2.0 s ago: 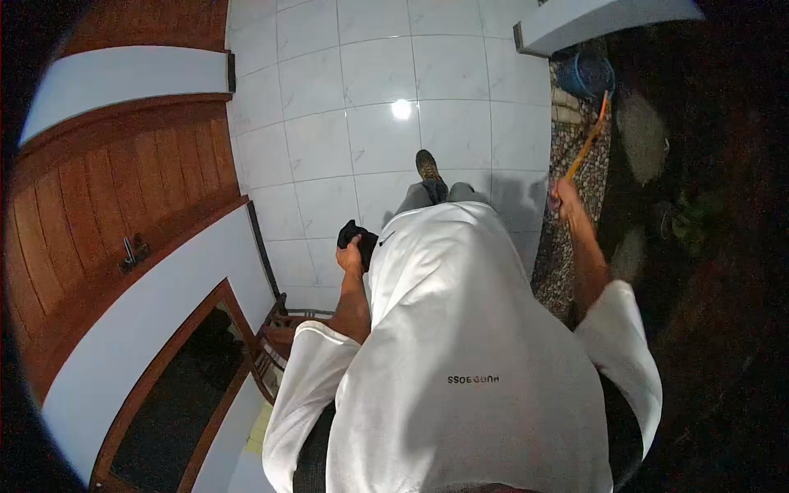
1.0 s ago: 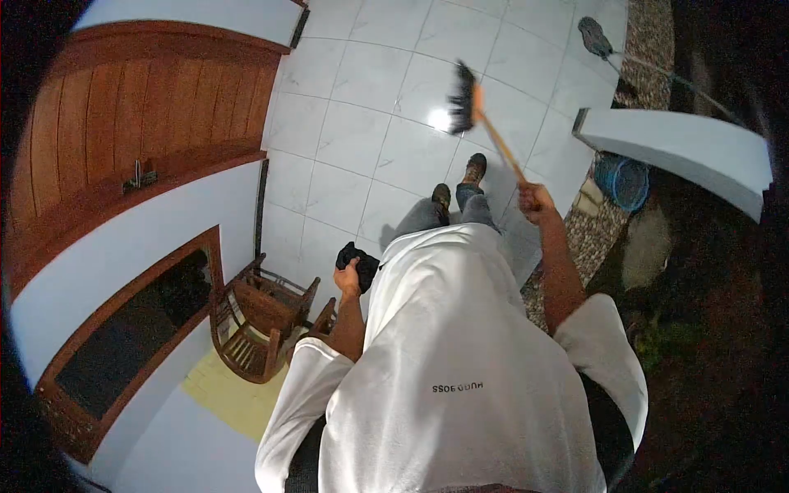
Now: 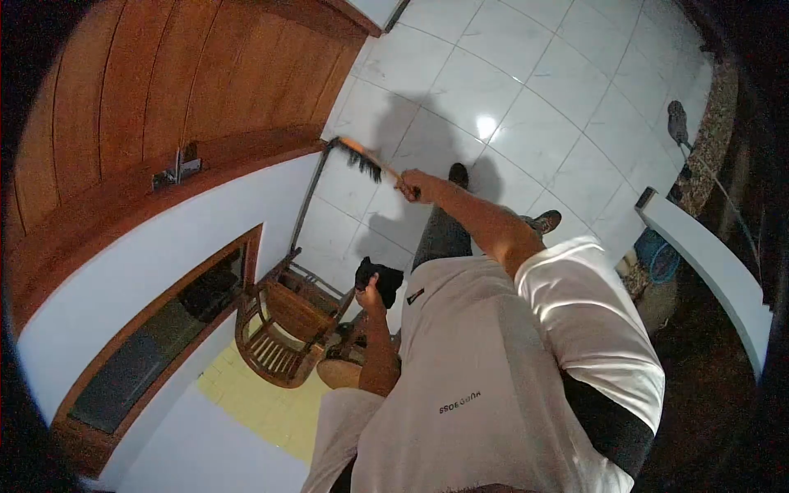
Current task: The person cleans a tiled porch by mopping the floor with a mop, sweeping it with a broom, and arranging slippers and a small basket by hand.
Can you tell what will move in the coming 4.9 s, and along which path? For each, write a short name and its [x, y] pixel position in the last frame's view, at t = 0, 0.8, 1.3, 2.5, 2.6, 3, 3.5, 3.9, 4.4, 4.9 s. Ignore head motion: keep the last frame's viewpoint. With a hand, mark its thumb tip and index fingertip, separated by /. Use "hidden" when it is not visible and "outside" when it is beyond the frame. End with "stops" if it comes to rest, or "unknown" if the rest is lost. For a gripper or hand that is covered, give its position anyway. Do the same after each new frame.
orange broom with black bristles: [380, 166] [626, 194] [596, 178] [656, 329] [657, 324] [620, 248] [650, 287] [479, 194] [368, 124] [432, 55]
black cloth: [380, 280] [397, 246] [436, 276] [501, 294] [487, 288] [488, 285] [435, 272] [352, 244] [343, 282] [341, 264]
left hand: [376, 275]/[371, 275] [397, 242]/[386, 239] [439, 273]/[433, 265] [508, 295]/[499, 282] [493, 291]/[483, 278] [493, 284]/[482, 274] [441, 273]/[432, 262] [351, 243]/[344, 238] [336, 291]/[325, 285] [329, 265]/[319, 262]
right hand: [402, 185]/[402, 183] [614, 241]/[616, 246] [597, 249]/[593, 254] [621, 346]/[617, 350] [619, 357]/[617, 364] [604, 295]/[603, 298] [607, 309]/[604, 312] [528, 295]/[528, 300] [390, 142]/[393, 145] [461, 108]/[463, 113]

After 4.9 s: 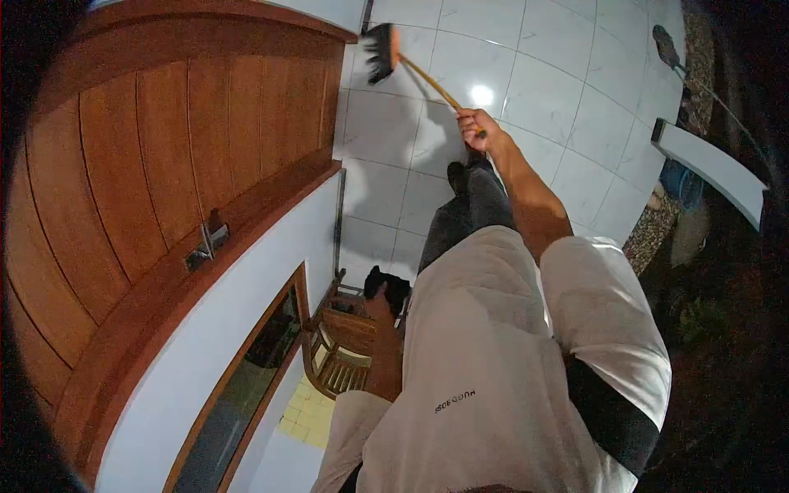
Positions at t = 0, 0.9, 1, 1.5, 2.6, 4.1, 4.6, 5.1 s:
orange broom with black bristles: [413, 67] [455, 81] [496, 84] [489, 127] [377, 151] [544, 47] outside outside
black cloth: [388, 287] [376, 272] [380, 272] [375, 268] [343, 243] [350, 211] [320, 121] [312, 90]
left hand: [378, 292]/[367, 290] [361, 274]/[347, 267] [367, 272]/[356, 271] [377, 270]/[369, 270] [338, 240]/[330, 236] [357, 211]/[339, 201] [315, 123]/[307, 117] [312, 85]/[311, 80]
right hand: [460, 112]/[463, 117] [492, 128]/[488, 134] [534, 156]/[533, 157] [515, 240]/[522, 240] [430, 243]/[433, 242] [516, 122]/[510, 129] outside outside

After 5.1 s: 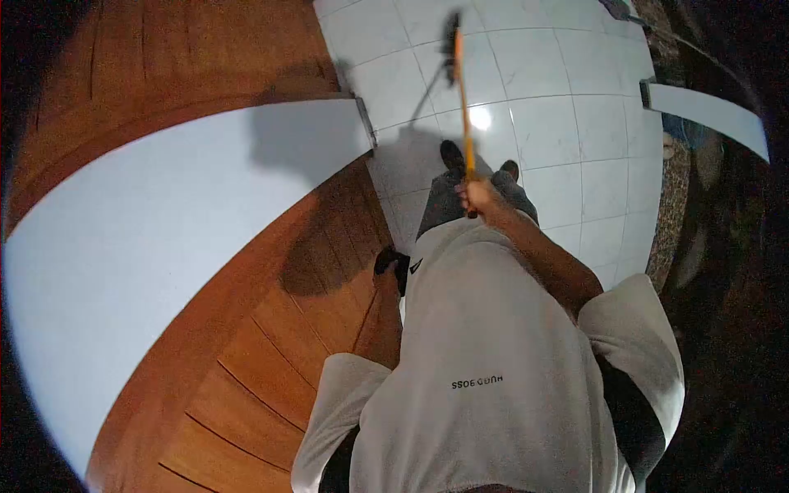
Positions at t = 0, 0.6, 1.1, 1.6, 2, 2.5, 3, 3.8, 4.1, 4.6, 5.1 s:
orange broom with black bristles: [462, 92] [552, 109] [647, 131] [627, 152] [695, 218] [623, 258] [705, 254] [671, 288] [701, 303] [626, 347] [615, 349]
black cloth: [393, 264] [408, 229] [484, 231] [534, 248] [515, 272] [558, 310] [567, 330] [589, 346] [591, 357] [560, 361] [558, 382]
left hand: [393, 261]/[386, 253] [407, 220]/[395, 218] [490, 225]/[481, 224] [537, 245]/[528, 241] [514, 269]/[505, 268] [560, 307]/[553, 302] [570, 332]/[563, 330] [591, 345]/[587, 341] [594, 356]/[590, 353] [562, 361]/[553, 358] [559, 381]/[552, 380]
right hand: [463, 183]/[456, 189] [579, 175]/[572, 171] [628, 199]/[633, 204] [636, 205]/[630, 201] [670, 232]/[669, 238] [627, 277]/[628, 278] [691, 270]/[689, 271] [666, 318]/[667, 316] [679, 306]/[678, 308] [622, 364]/[623, 364] [621, 367]/[621, 361]

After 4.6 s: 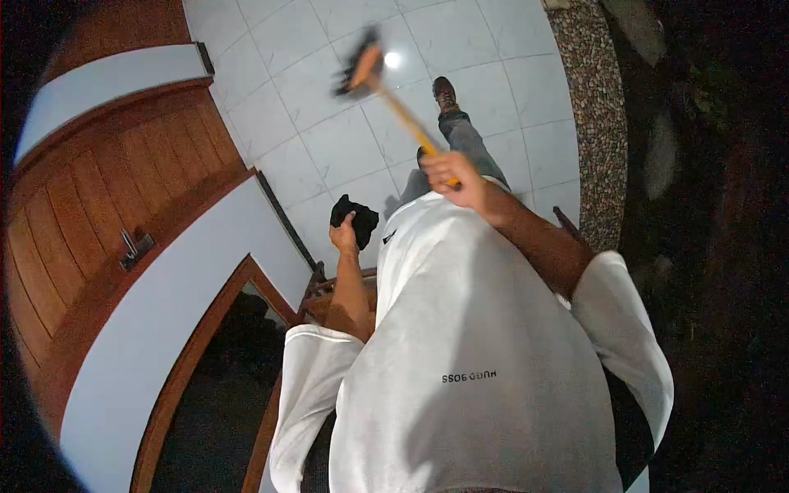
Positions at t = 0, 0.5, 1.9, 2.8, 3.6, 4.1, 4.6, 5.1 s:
orange broom with black bristles: [391, 101] [433, 157] [635, 225] [321, 304] [507, 231] [370, 278] [553, 221] [582, 229]
black cloth: [355, 218] [373, 265] [427, 309] [366, 328] [351, 313] [362, 315] [373, 319] [389, 304]
left hand: [352, 214]/[343, 214] [371, 261]/[363, 262] [434, 310]/[419, 309] [361, 328]/[357, 325] [346, 315]/[345, 313] [360, 314]/[353, 313] [370, 316]/[363, 315] [393, 308]/[375, 307]
right hand: [430, 159]/[438, 163] [493, 210]/[485, 196] [609, 255]/[606, 256] [363, 300]/[363, 302] [471, 248]/[469, 253] [415, 290]/[416, 291] [564, 252]/[561, 253] [556, 290]/[557, 291]

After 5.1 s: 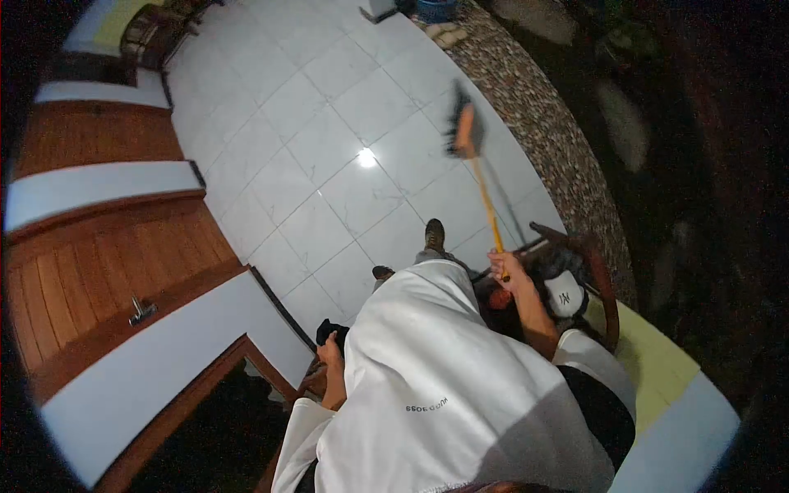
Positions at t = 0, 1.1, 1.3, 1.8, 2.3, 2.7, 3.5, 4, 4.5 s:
orange broom with black bristles: [477, 170] [382, 144] [345, 152] [377, 47] [267, 45] [205, 21] outside outside outside
black cloth: [333, 334] [332, 293] [312, 271] [274, 231] [235, 175] [204, 143] [179, 64] [194, 22] outside
left hand: [336, 336]/[322, 341] [337, 291]/[331, 290] [316, 272]/[311, 272] [268, 229]/[267, 233] [230, 171]/[230, 175] [200, 141]/[200, 147] [176, 62]/[178, 62] [192, 21]/[194, 21] outside
right hand: [493, 254]/[496, 255] [427, 206]/[436, 206] [400, 187]/[399, 192] [357, 96]/[360, 98] [280, 61]/[284, 60] [217, 33]/[220, 31] [206, 0]/[207, 2] outside outside

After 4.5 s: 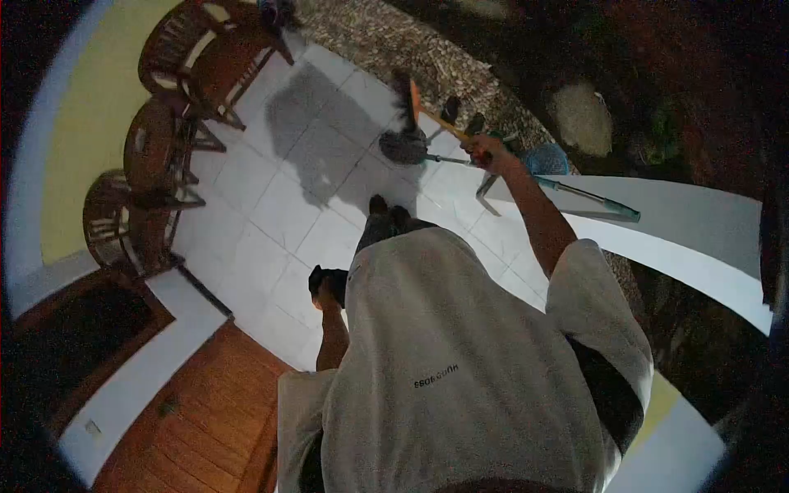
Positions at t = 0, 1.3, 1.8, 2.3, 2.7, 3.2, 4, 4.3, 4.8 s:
orange broom with black bristles: [432, 116] [509, 134] [509, 139] [507, 141] [513, 136] [502, 145] stops
black cloth: [329, 282] [399, 261] [403, 267] [403, 268] [406, 272] [416, 267] [399, 269] [383, 266] [384, 271]
gray mop with teal and silver handle: [524, 175] [524, 175] [524, 175] [524, 175] [524, 175] [510, 169] [478, 112] [452, 102] [418, 39]
left hand: [322, 274]/[325, 273] [397, 257]/[391, 254] [401, 268]/[393, 265] [401, 272]/[393, 269] [404, 275]/[396, 272] [415, 266]/[406, 263] [396, 267]/[384, 266] [381, 269]/[373, 268] [379, 277]/[376, 273]
right hand: [470, 138]/[466, 144] [536, 145]/[536, 148] [548, 163]/[550, 164] [560, 169]/[561, 169] [557, 164]/[562, 164] [509, 157]/[510, 166] [484, 109]/[468, 119] [443, 115]/[438, 106] [411, 11]/[417, 19]

